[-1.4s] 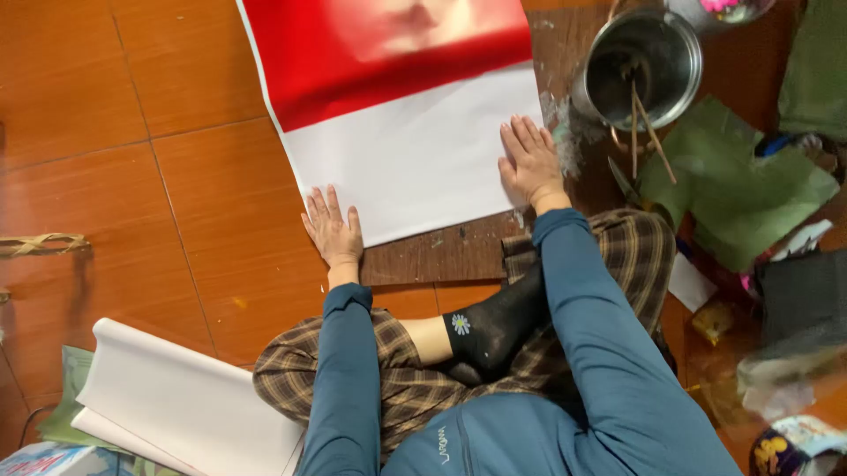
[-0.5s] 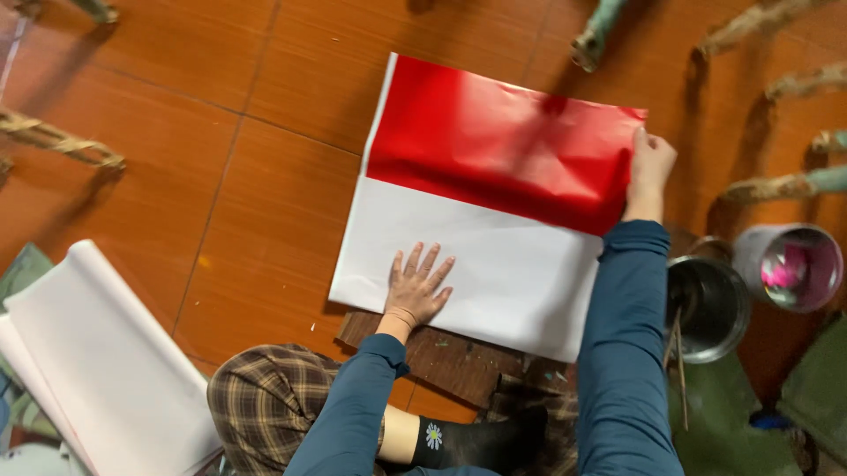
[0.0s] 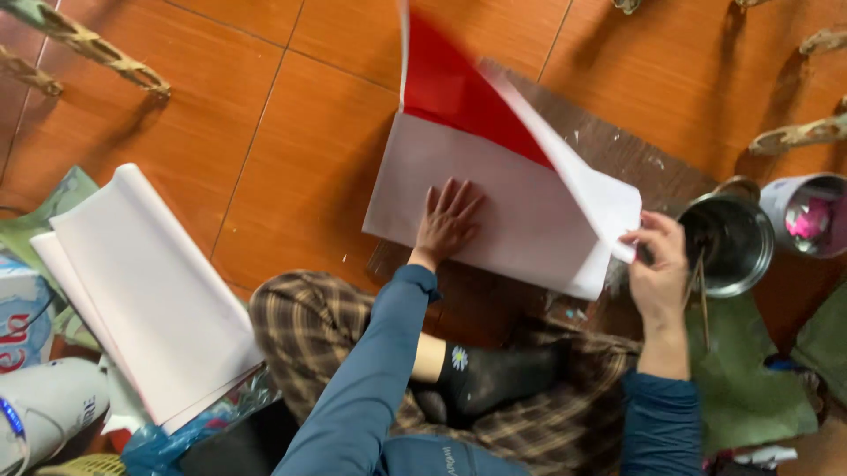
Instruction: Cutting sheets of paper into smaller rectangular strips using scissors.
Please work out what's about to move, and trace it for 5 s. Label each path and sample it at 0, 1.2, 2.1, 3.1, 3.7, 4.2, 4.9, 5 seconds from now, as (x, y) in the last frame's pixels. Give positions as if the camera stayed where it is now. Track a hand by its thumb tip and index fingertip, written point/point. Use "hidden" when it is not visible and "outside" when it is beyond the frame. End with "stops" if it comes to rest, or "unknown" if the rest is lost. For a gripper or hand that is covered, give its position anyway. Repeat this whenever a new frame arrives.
large red-and-white paper sheet: (496, 185) (513, 260) (535, 249) (574, 245) (531, 263) (517, 256) (480, 285) (480, 285)
left hand: (480, 225)/(482, 193) (370, 240)/(366, 235) (512, 219)/(515, 186) (464, 197)/(454, 162) (435, 231)/(427, 205) (405, 231)/(398, 218) (427, 303)/(406, 287) (407, 347)/(399, 326)
right hand: (626, 255)/(621, 243) (606, 316)/(613, 305) (596, 329)/(604, 328) (607, 253)/(635, 236) (548, 263)/(562, 240) (552, 246)/(568, 220) (438, 368)/(436, 348) (434, 363)/(427, 340)

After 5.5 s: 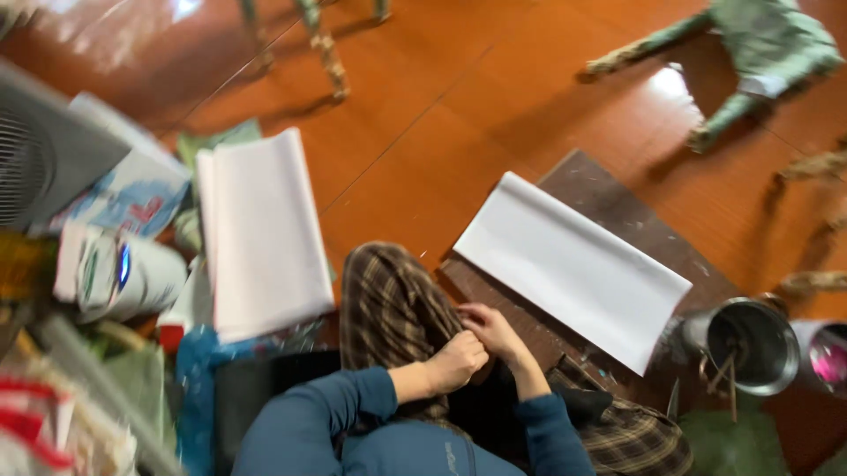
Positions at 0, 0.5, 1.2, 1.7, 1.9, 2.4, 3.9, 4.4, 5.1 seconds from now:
left hand: (484, 362)/(482, 362) (498, 342)/(488, 328) (494, 339)/(483, 338) (481, 356)/(473, 347) (474, 355)/(467, 354) (472, 267)/(467, 253) (467, 254)/(458, 240) (484, 238)/(473, 231) (484, 239)/(488, 224)
right hand: (463, 323)/(458, 309) (480, 333)/(479, 328) (504, 367)/(519, 378) (503, 395)/(512, 397) (531, 384)/(538, 380) outside unknown

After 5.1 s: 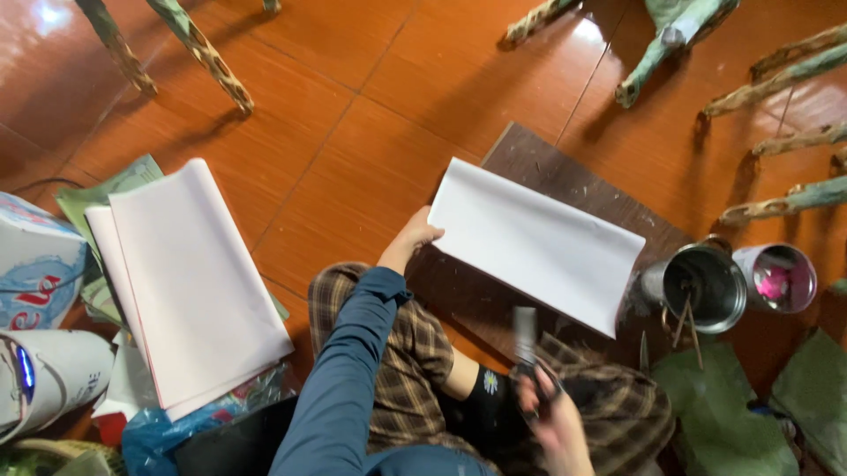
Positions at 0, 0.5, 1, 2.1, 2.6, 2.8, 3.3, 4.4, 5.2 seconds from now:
large red-and-white paper sheet: (536, 246) (546, 231) (538, 231) (535, 216) (532, 232) (530, 236) (530, 235) (530, 236) (529, 253)
black-handled pinking scissors: (528, 360) (535, 320) (511, 135) (472, 297) (456, 302) (446, 300) (455, 280) (452, 283) (452, 274)
left hand: (438, 232)/(439, 216) (453, 228)/(443, 204) (443, 225)/(436, 200) (454, 232)/(438, 201) (441, 250)/(426, 218) (437, 260)/(422, 231) (444, 259)/(434, 228) (444, 250)/(426, 215) (444, 252)/(429, 215)
right hand: (540, 372)/(529, 361) (543, 307)/(535, 319) (507, 156)/(511, 129) (466, 305)/(462, 299) (454, 300)/(446, 304) (443, 301)/(436, 304) (451, 278)/(439, 290) (437, 286)/(438, 292) (444, 275)/(441, 280)

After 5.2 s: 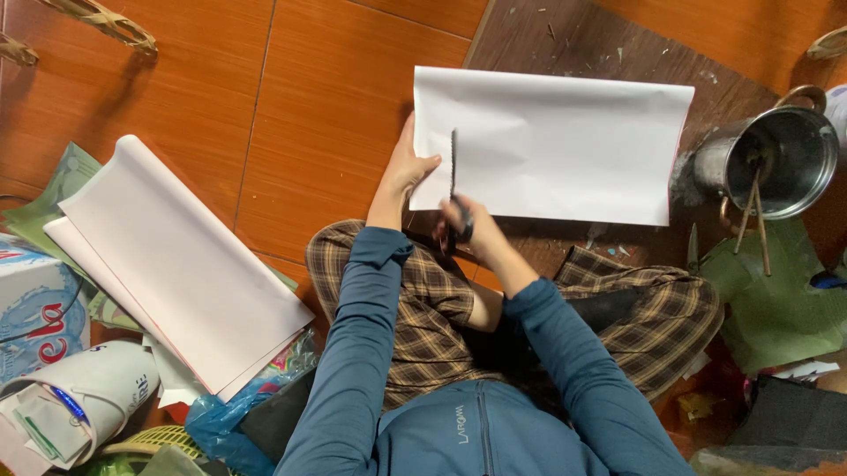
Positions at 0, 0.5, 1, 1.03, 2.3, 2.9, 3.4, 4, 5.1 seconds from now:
large red-and-white paper sheet: (549, 145) (550, 156) (562, 160) (563, 157) (576, 159) (587, 192) (587, 190) (597, 194) (574, 144)
black-handled pinking scissors: (453, 193) (454, 175) (462, 148) (462, 146) (461, 107) (569, 187) (589, 194) (589, 208) (512, 262)
white paper strip: hidden hidden hidden hidden (431, 135) (375, 131) (371, 148) stops
left hand: (442, 158)/(416, 110) (444, 161)/(424, 110) (448, 167)/(434, 109) (448, 167)/(434, 108) (440, 148)/(415, 91) (371, 136)/(346, 105) (469, 181)/(449, 169) (493, 202)/(484, 177) (477, 174)/(457, 145)
right hand: (441, 199)/(441, 201) (434, 178)/(445, 192) (435, 152)/(446, 168) (436, 151)/(447, 168) (437, 112)/(449, 115) (543, 217)/(566, 186) (563, 221)/(587, 220) (558, 229)/(582, 233) (512, 272)/(505, 244)

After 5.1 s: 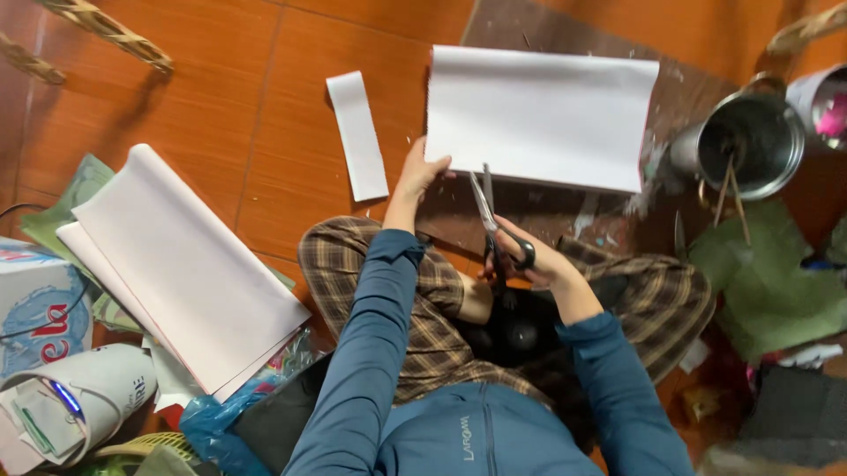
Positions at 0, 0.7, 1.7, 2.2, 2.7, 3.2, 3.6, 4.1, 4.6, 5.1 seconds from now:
large red-and-white paper sheet: (539, 119) (536, 123) (547, 131) (556, 144) (557, 144) (545, 144) (543, 141) (542, 153) (548, 162) (543, 165)
black-handled pinking scissors: (492, 230) (504, 215) (516, 189) (479, 215) (476, 215) (473, 208) (472, 204) (474, 189) (474, 171) (477, 155)
left hand: (459, 163)/(440, 140) (449, 180)/(427, 140) (461, 175)/(435, 138) (467, 182)/(444, 148) (473, 187)/(449, 148) (461, 183)/(442, 146) (461, 171)/(434, 138) (457, 181)/(436, 138) (464, 174)/(447, 130) (465, 181)/(448, 137)
right hand: (492, 235)/(486, 217) (509, 221)/(493, 212) (508, 205)/(502, 193) (476, 213)/(470, 221) (463, 217)/(464, 224) (465, 210)/(460, 212) (453, 212)/(459, 216) (459, 194)/(464, 202) (464, 167)/(463, 178) (459, 163)/(479, 145)

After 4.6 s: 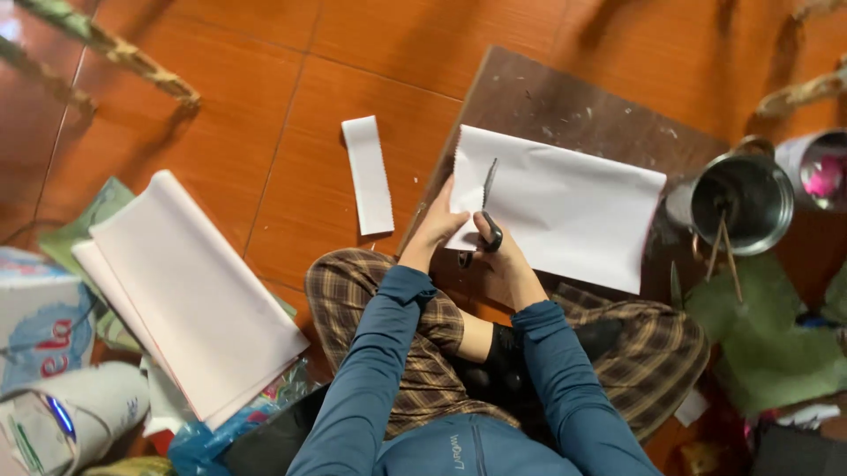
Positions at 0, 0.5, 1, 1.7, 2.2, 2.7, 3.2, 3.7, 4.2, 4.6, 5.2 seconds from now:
large red-and-white paper sheet: (556, 209) (551, 211) (565, 208) (582, 214) (575, 216) (562, 213) (565, 212) (567, 204) (567, 218) (537, 177) (534, 182)
black-handled pinking scissors: (483, 214) (486, 199) (492, 196) (497, 184) (563, 213) (563, 223) (561, 224) (558, 218) (559, 227) (542, 243) (487, 265)
white paper strip: hidden hidden hidden (479, 189) (378, 175) (365, 182) stops
left hand: (473, 216)/(457, 173) (473, 222)/(458, 180) (477, 218)/(461, 178) (482, 218)/(462, 181) (380, 181)/(355, 167) (488, 223)/(474, 217) (493, 209)/(472, 200) (497, 217)/(488, 204) (497, 243)/(488, 229) (469, 219)/(456, 202) (467, 215)/(453, 189)
right hand: (473, 211)/(472, 220) (468, 208)/(488, 189) (470, 197)/(495, 178) (474, 190)/(501, 167) (538, 229)/(559, 203) (538, 237)/(557, 241) (535, 242)/(555, 249) (538, 234)/(557, 240) (536, 246)/(559, 251) (519, 265)/(538, 244) (482, 264)/(477, 263)

